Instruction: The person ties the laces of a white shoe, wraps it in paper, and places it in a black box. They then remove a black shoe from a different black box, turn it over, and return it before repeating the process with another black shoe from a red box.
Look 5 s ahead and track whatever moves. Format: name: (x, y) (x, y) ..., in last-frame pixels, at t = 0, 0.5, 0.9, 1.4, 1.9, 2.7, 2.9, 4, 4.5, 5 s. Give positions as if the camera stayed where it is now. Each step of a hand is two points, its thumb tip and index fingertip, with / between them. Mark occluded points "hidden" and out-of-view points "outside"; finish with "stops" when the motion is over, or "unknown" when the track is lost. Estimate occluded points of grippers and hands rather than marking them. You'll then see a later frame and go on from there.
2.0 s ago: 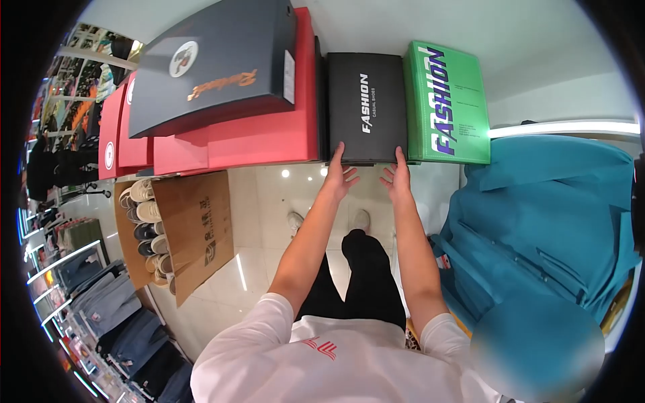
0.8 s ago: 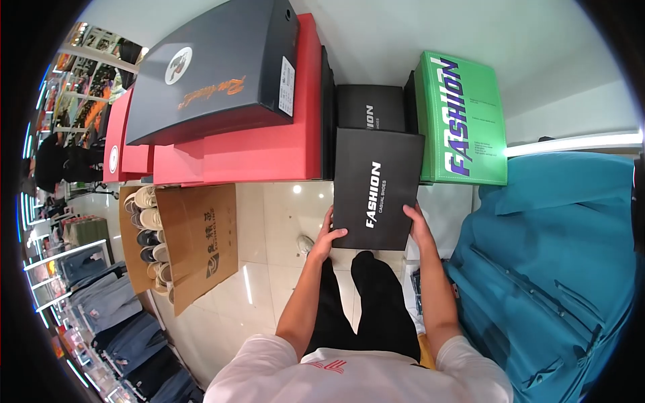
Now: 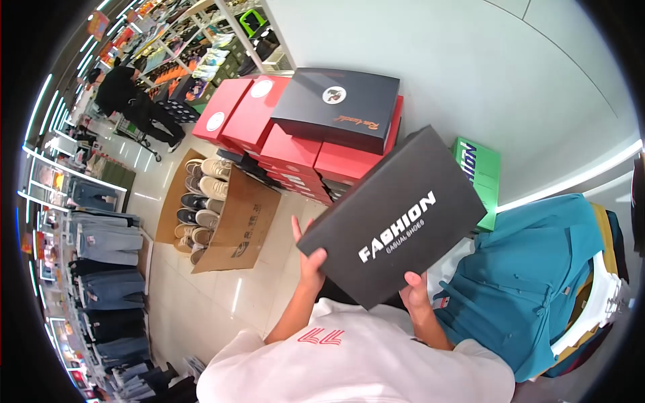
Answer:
black FASHION shoe box: (395, 220) (298, 127) (239, 95) (255, 101) stops
navy shoe box with round logo: (338, 106) (338, 106) (338, 106) (339, 107) (343, 108) (425, 231) (441, 242) (418, 185) (416, 162) (416, 162)
left hand: (322, 251)/(297, 221) (218, 136)/(238, 127) (205, 129)/(219, 123) (222, 121)/(228, 131) (287, 101)/(294, 103) (396, 192)/(377, 161) (411, 269)/(400, 248) (388, 208)/(378, 217) (331, 208)/(338, 211) (228, 124)/(240, 129)
right hand: (408, 273)/(404, 247) (384, 141)/(397, 123) (378, 113)/(398, 105) (368, 116)/(387, 109) (382, 121)/(395, 120) (456, 299)/(453, 285) (456, 305)/(453, 291) (427, 229)/(426, 226) (415, 224)/(408, 228) (269, 110)/(289, 110)

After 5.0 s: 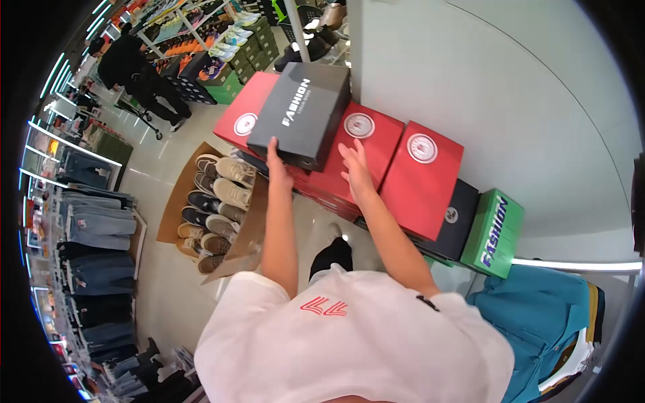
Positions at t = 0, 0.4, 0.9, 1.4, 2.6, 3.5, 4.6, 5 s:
black FASHION shoe box: (301, 113) (299, 111) (285, 136) (408, 165) (434, 151) (458, 146) stops
white sneaker with red heel: hidden hidden hidden hidden (428, 151) (452, 141) (397, 149) (481, 148)
white tissue shoe wrapper: hidden hidden hidden hidden (427, 148) (461, 138) (375, 125) (413, 108)
left hand: (272, 139)/(280, 142) (271, 140)/(274, 142) (226, 167)/(243, 161) (353, 133)/(360, 143) (392, 130)/(390, 117) (456, 116)/(459, 115) (353, 111)/(359, 102) (385, 116)/(380, 101)
right hand: (342, 146)/(354, 141) (316, 125)/(336, 125) (370, 103)/(369, 102) (462, 213)/(458, 201) (477, 152)/(496, 141) (444, 167)/(459, 120) (442, 163)/(434, 147) (519, 167)/(516, 158)

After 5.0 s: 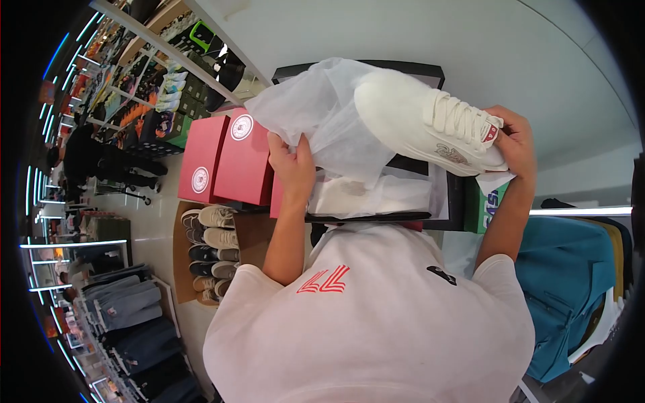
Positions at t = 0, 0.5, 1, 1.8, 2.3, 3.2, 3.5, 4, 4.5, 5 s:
white sneaker with red heel: (428, 123) (470, 125) (379, 148) (368, 151) (366, 152) (368, 151) (368, 152) (366, 152) (364, 148) (361, 138)
white tissue shoe wrapper: (321, 116) (373, 160) (318, 145) stops
left hand: (298, 136)/(287, 122) (344, 171)/(345, 163) (335, 140)/(323, 123) (355, 172)/(366, 144) (348, 166)/(352, 146) (357, 164)/(358, 140) (357, 146)/(353, 135) (357, 141)/(359, 135) (357, 144)/(356, 132) (360, 155)/(353, 141)
right hand: (487, 131)/(479, 119) (512, 133)/(505, 128) (417, 146)/(417, 139) (392, 176)/(379, 147) (366, 153)/(375, 141) (369, 144)/(383, 143) (366, 129)/(384, 139) (364, 124)/(381, 135) stops

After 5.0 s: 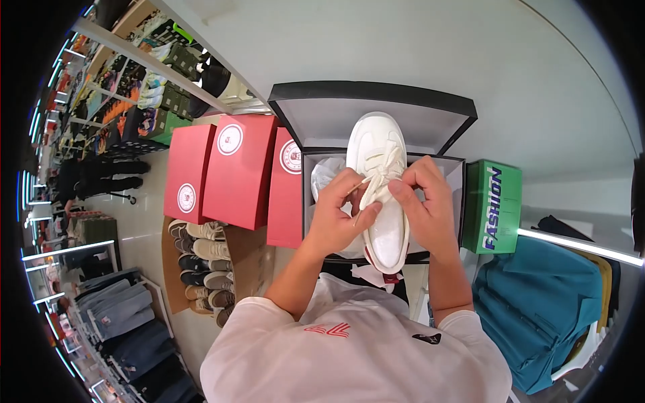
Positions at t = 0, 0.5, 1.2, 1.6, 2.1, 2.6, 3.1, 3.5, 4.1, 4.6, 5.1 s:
white sneaker with red heel: (381, 189) (377, 193) (375, 192) (373, 192) (375, 194) (369, 203) (366, 208) (374, 205) (349, 201) (358, 182) (359, 171)
left hand: (378, 208)/(371, 190) (369, 214)/(382, 193) (357, 222)/(370, 223) (357, 221)/(370, 222) (361, 221)/(381, 213) (349, 232)/(365, 218) (359, 228)/(364, 215) (359, 221)/(346, 186) (357, 227)/(337, 175) (323, 206)/(243, 149) (319, 188)/(258, 117)
right hand: (387, 186)/(402, 188) (403, 220)/(412, 197) (415, 213)/(411, 209) (414, 211)/(411, 205) (414, 211)/(413, 203) (414, 227)/(416, 201) (374, 220)/(384, 190) (386, 215)/(394, 185) (472, 223)/(420, 186) (411, 213)/(408, 176) (413, 212)/(422, 172)

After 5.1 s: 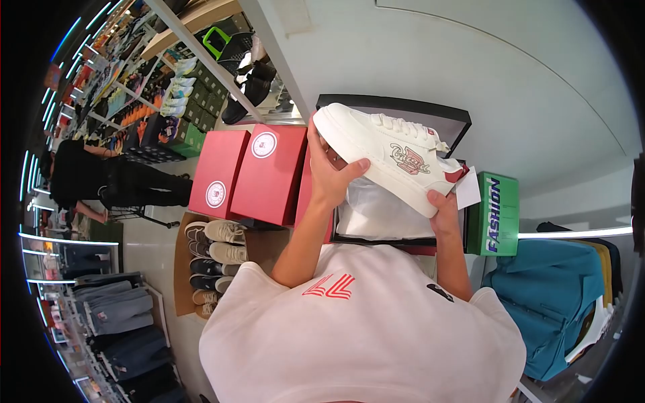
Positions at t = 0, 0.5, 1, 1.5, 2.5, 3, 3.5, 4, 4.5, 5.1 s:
black FASHION shoe box: (397, 175) (397, 175) (397, 175) (397, 175) (397, 175) (397, 175) (397, 175) (402, 183) (410, 192) (402, 205)
white sneaker with red heel: (388, 157) (386, 168) (380, 190) (373, 201) (376, 199) (401, 170) (413, 183) (407, 181) hidden hidden
left hand: (365, 159)/(316, 112) (330, 146)/(313, 126) (314, 132)/(338, 138) (320, 144)/(339, 136) (324, 130)/(331, 135) (353, 151)/(351, 157) (387, 173)/(381, 164) (334, 115)/(323, 109) (342, 241)/(335, 208) (343, 254)/(338, 236)
right hand: (427, 193)/(432, 167) (428, 203)/(435, 173) (424, 219)/(444, 173) (448, 211)/(438, 157) (417, 232)/(396, 176) (446, 166)/(456, 140) (441, 181)/(456, 162) (474, 125)/(478, 119) (477, 224)/(486, 201) (470, 237)/(477, 224)

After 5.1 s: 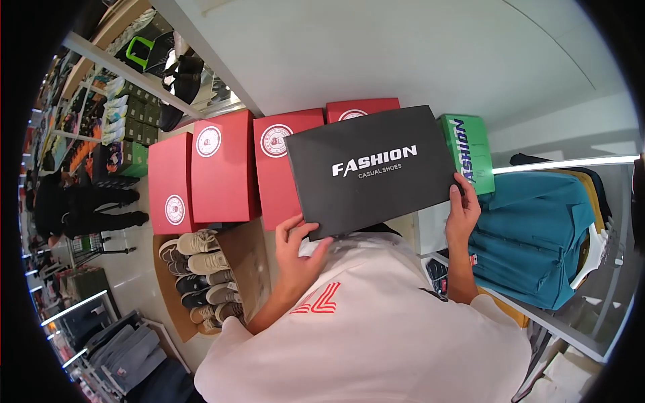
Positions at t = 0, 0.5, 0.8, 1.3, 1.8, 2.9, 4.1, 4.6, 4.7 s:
black FASHION shoe box: (373, 169) (374, 146) (377, 144) (451, 215) (461, 227) (428, 156) stops
red shoe box with round logo: (361, 109) (361, 109) (361, 109) (361, 109) (361, 109) (361, 109) (413, 257) (424, 196) (423, 190)
left hand: (323, 238)/(312, 220) (332, 209)/(321, 184) (297, 128)/(291, 117) (425, 267)/(403, 247) (434, 275)/(415, 252) (372, 221)/(360, 216) (350, 276)/(325, 244) (375, 180)/(355, 173) (370, 179)/(348, 173)
right hand: (452, 187)/(456, 172) (455, 157)/(456, 149) (438, 158)/(449, 153) (470, 249)/(457, 237) (476, 258)/(467, 244) (428, 214)/(429, 219) (453, 222)/(450, 204) (452, 204)/(452, 193) (452, 198)/(452, 187)

